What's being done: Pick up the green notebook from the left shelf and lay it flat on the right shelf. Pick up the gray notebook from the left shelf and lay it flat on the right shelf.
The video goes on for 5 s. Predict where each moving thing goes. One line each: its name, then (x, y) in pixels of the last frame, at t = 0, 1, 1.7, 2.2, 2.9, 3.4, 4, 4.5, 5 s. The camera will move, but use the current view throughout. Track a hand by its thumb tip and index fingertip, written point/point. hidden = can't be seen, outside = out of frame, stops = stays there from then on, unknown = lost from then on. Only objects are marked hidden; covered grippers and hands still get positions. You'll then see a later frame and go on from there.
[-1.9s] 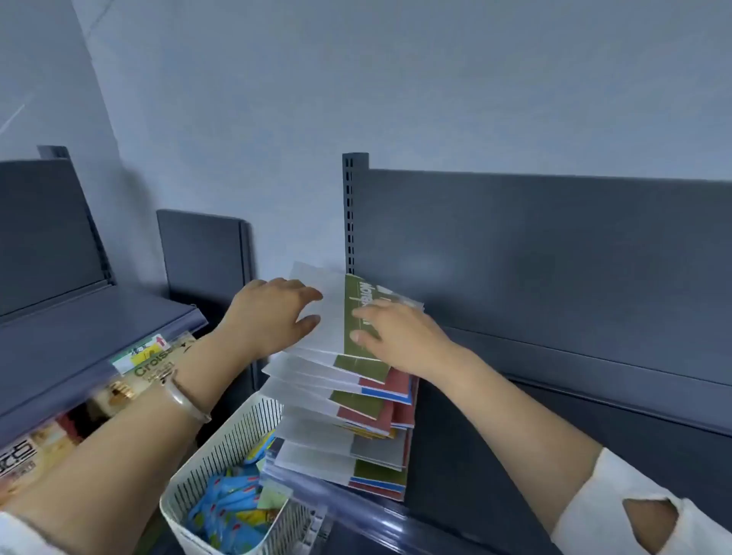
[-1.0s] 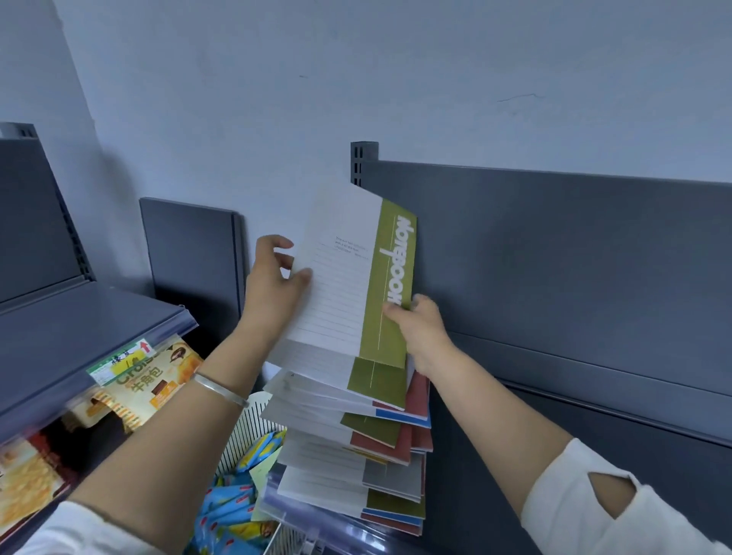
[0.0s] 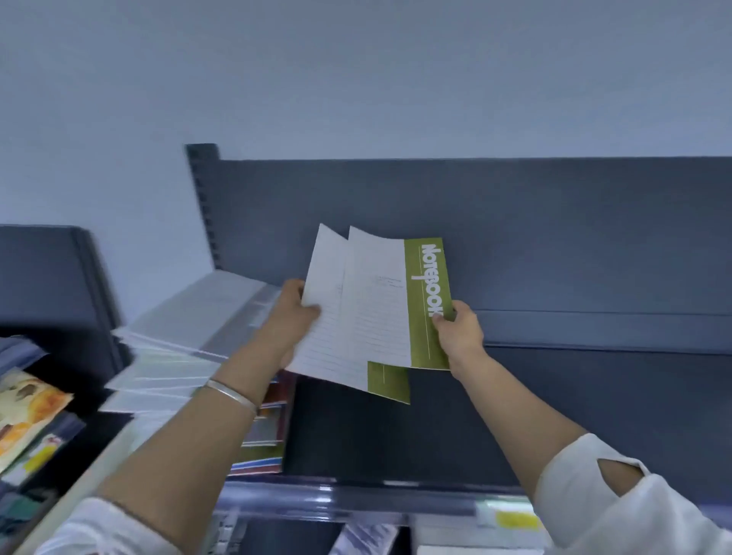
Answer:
large green-striped notebook: (395, 300) (718, 416) outside outside stops
large green-striped notebook: (335, 330) (573, 405) (642, 429) (700, 499) stops
large gray-striped notebook: (208, 315) (208, 315) (208, 315) (208, 315) (208, 315) (208, 315) (228, 313) (233, 296) (331, 293)
large gray-striped notebook: hidden hidden hidden hidden hidden hidden (225, 368) (235, 371) (271, 315)
left hand: (314, 309)/(314, 295) (667, 433)/(636, 387) outside outside (472, 387)/(450, 373) (255, 333)/(244, 314) (200, 316)/(194, 297) (162, 296)/(157, 280) (265, 284)/(276, 285)
right hand: (440, 309)/(438, 304) outside outside outside (503, 368)/(494, 357) (302, 322)/(309, 327) (253, 323)/(258, 316) (282, 295)/(275, 288) (369, 304)/(366, 301)

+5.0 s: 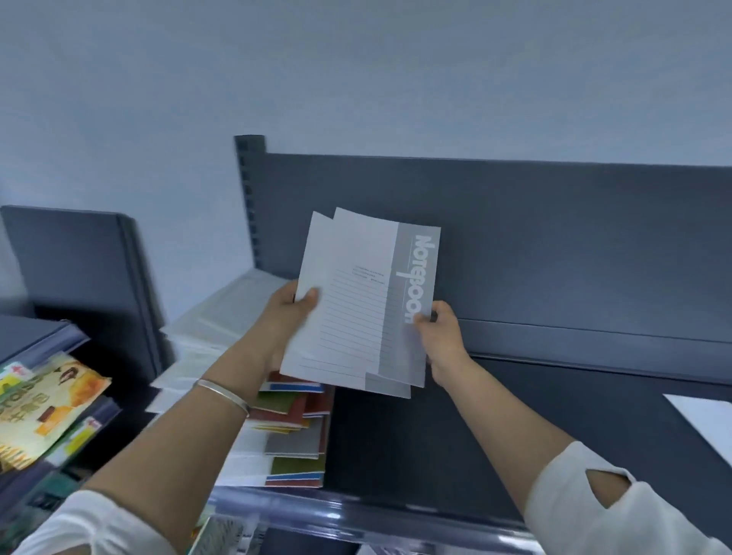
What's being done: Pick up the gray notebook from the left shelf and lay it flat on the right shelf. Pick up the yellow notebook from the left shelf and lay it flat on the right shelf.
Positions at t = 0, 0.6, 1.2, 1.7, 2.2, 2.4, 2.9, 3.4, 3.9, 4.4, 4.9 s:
large gray-striped notebook: (375, 298) outside outside outside outside outside outside stops
large gray-striped notebook: (318, 320) (658, 372) outside outside outside outside outside stops
medium gray-striped notebook: (229, 311) (229, 311) (229, 311) (229, 311) (229, 311) (229, 311) (229, 311) (229, 311) (229, 311) (229, 311) (292, 317)
yellow-striped notebook: hidden hidden hidden hidden hidden hidden hidden (337, 375) (301, 362) (275, 354) (256, 347)
left hand: (316, 289)/(325, 289) (695, 376)/(678, 350) outside/(731, 416) outside/(726, 418) outside/(730, 428) outside/(727, 434) outside (529, 419)/(506, 392) (306, 373)/(296, 345) (295, 329)/(274, 307) (234, 313)/(221, 297)
right hand: (420, 314)/(416, 310) outside outside outside outside outside outside (603, 395)/(586, 378) (368, 345)/(357, 331) (324, 316)/(329, 331) (330, 328)/(332, 323)

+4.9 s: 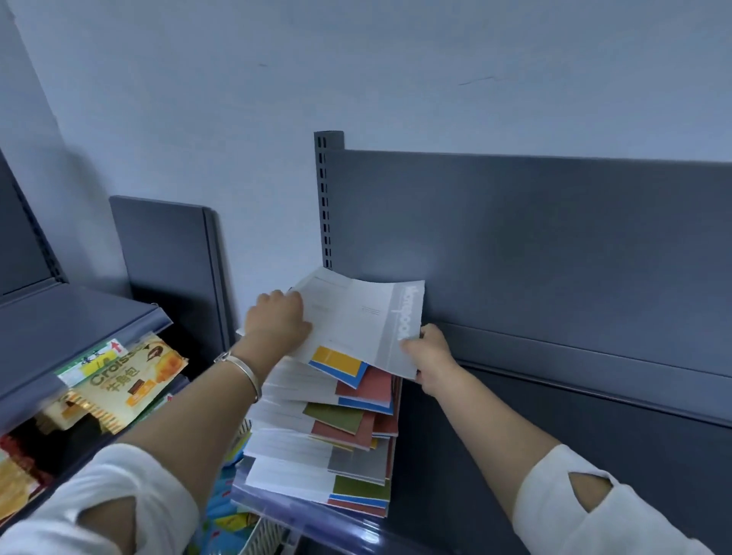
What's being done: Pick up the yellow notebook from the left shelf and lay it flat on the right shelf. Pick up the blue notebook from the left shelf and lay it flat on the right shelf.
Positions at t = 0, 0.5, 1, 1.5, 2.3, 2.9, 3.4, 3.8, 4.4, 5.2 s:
medium gray-striped notebook: (360, 323) (431, 340) outside outside outside stops
yellow-striped notebook: (326, 355) (375, 338) (641, 491) (674, 540) (648, 511) stops
large blue-striped notebook: (341, 377) (341, 377) (341, 377) (341, 377) (341, 377) (336, 324) (380, 347) (387, 352) (395, 336) (689, 501)
medium gray-striped notebook: hidden hidden hidden hidden hidden hidden (303, 303) (310, 307) (344, 291) (630, 506)
left hand: (305, 316)/(294, 298) (363, 317)/(360, 307) (583, 453)/(598, 429) outside/(659, 491) (575, 480)/(566, 465) (343, 353)/(335, 325) (298, 320)/(278, 307) (310, 315)/(287, 295) (330, 300)/(334, 301) (587, 489)/(599, 456)
right hand: (401, 341)/(403, 336) (475, 357)/(471, 348) outside outside (630, 484)/(613, 461) (383, 337)/(386, 347) (415, 359)/(416, 354) (416, 362)/(421, 356) (433, 353)/(434, 344) outside

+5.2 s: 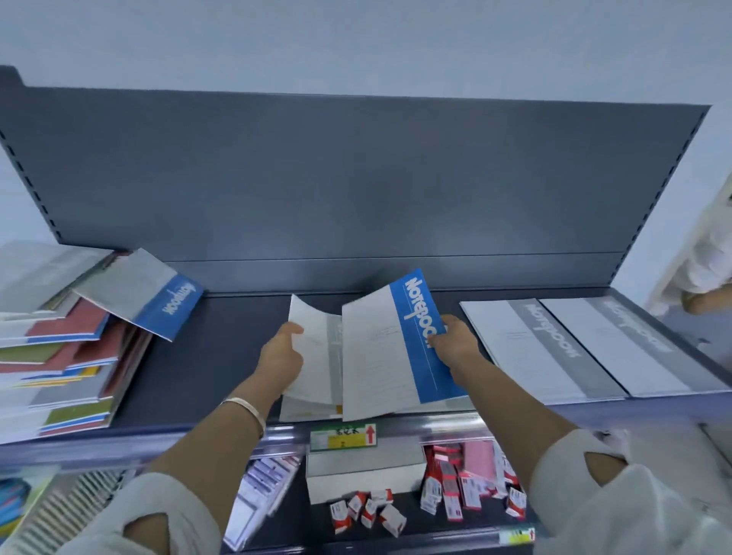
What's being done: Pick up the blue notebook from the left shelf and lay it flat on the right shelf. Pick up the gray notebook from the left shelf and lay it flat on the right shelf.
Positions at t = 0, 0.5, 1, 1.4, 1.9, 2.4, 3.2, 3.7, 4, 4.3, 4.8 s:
large blue-striped notebook: (398, 347) (403, 349) (436, 338) (496, 355) (490, 360) (519, 336) stops
medium gray-striped notebook: (317, 352) (320, 369) (328, 359) stops
small blue-striped notebook: (143, 293) (143, 293) (143, 293) (143, 293) (143, 293) (143, 293) (227, 334) (228, 341) (217, 294) (173, 269) (134, 271)
medium gray-striped notebook: (46, 275) (46, 275) (46, 275) (46, 275) (46, 275) (46, 275) (46, 275) (46, 275) (46, 275) (46, 275) outside
left hand: (282, 350)/(300, 327) (305, 372)/(304, 355) (380, 339)/(382, 328) (457, 343)/(455, 334) (461, 346)/(456, 338) (328, 331)/(325, 322) (181, 327)/(186, 312) (189, 341)/(178, 335) (172, 286)/(168, 276) (86, 253)/(95, 251) (2, 296)/outside
right hand: (432, 333)/(430, 323) (432, 330)/(436, 326) (483, 318)/(484, 311) (569, 333)/(566, 324) (517, 355)/(511, 346) (381, 321)/(375, 313) (215, 356)/(229, 340) (239, 326)/(256, 317) (232, 296)/(237, 299) (200, 262)/(196, 262) (155, 258)/(156, 261)

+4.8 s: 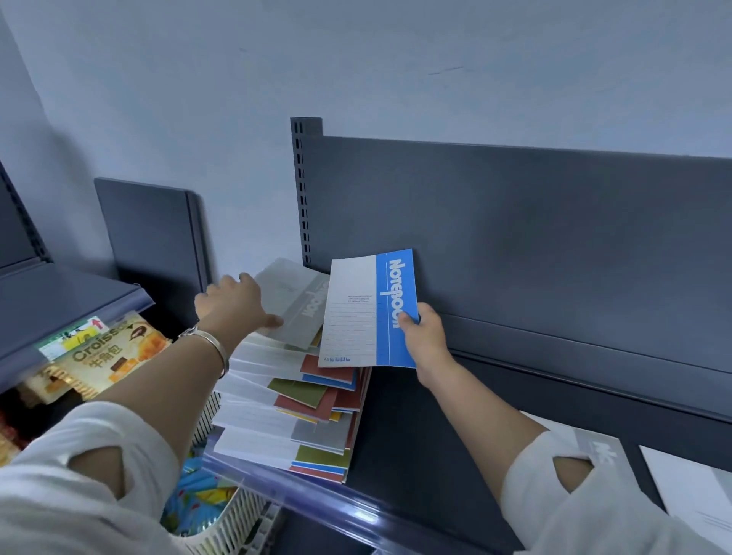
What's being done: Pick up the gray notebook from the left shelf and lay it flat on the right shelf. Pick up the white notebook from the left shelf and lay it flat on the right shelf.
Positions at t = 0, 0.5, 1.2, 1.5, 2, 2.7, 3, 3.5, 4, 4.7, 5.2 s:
small blue-striped notebook: (369, 311) (428, 311) (679, 429) (701, 529) (691, 530) (707, 517) stops
medium gray-striped notebook: (288, 300) (369, 277) (588, 392) (602, 451) (583, 470) (572, 494) (591, 470) stops
small white Gambit notebook: hidden (276, 293) (276, 293) (276, 293) (276, 293) (276, 293) (276, 293) (276, 293) (304, 308) (330, 303) (427, 326)
small white Gambit notebook: hidden hidden hidden hidden hidden hidden hidden hidden hidden (276, 297) (372, 322)
left hand: (282, 320)/(240, 288) (345, 273)/(344, 266) (555, 394)/(560, 397) (569, 453)/(570, 447) (555, 470)/(541, 450) (546, 505)/(522, 474) (507, 454)/(495, 421) (310, 322)/(304, 290) (274, 301)/(271, 281) (241, 291)/(236, 280) (355, 318)/(355, 293)
right hand: (402, 309)/(400, 311) (467, 318)/(464, 319) outside outside outside (690, 551)/(667, 516) (581, 467)/(562, 439) (370, 355)/(365, 338) (318, 304)/(316, 312) (347, 312)/(349, 304) (448, 345)/(444, 331)

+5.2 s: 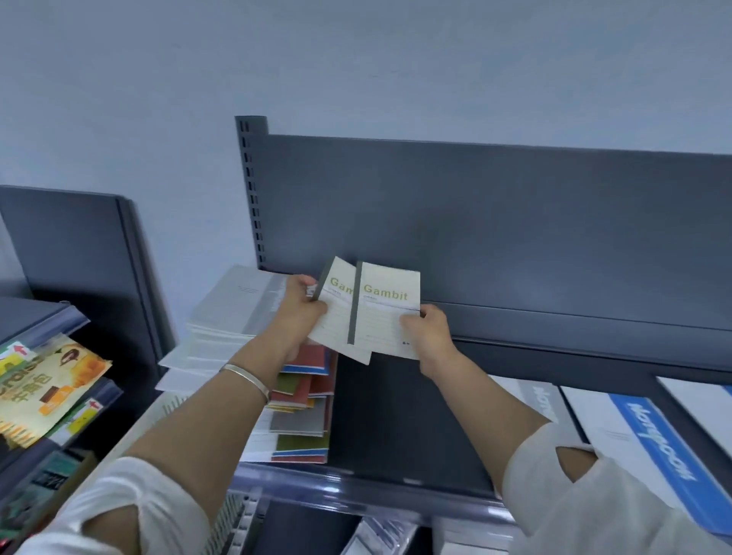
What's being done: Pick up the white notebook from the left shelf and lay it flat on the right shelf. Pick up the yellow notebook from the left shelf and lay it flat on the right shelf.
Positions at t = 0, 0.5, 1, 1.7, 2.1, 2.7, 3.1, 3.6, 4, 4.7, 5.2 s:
small white Gambit notebook: (387, 309) (442, 415) (445, 428) (443, 435) stops
small white Gambit notebook: (336, 309) (378, 405) (372, 412) (368, 424) stops
medium gray-striped notebook: (238, 300) (238, 300) (238, 300) (238, 300) (238, 300) (223, 295) (227, 267) (413, 290) (649, 380) (699, 466) (693, 466)
yellow-striped notebook: hidden (283, 327) (283, 327) (283, 327) (283, 327) (283, 327) (283, 327) (366, 301) (521, 361) (512, 396) (503, 431)
left hand: (321, 306)/(318, 283) (352, 406)/(361, 386) (387, 436)/(393, 410) (335, 339)/(342, 329) (239, 314)/(231, 312) (207, 302)/(193, 301) (205, 274)/(202, 264) (363, 281)/(365, 291) (550, 371)/(551, 356) (509, 389)/(503, 371) (502, 426)/(500, 399)
right hand: (407, 322)/(402, 310) (470, 419)/(459, 402) (454, 444)/(444, 437) (366, 350)/(363, 342) (313, 308)/(309, 318) (290, 303)/(281, 305) (288, 294)/(285, 292) (440, 298)/(445, 284) (657, 383)/(652, 380) (668, 453)/(646, 418) (618, 463)/(594, 433)

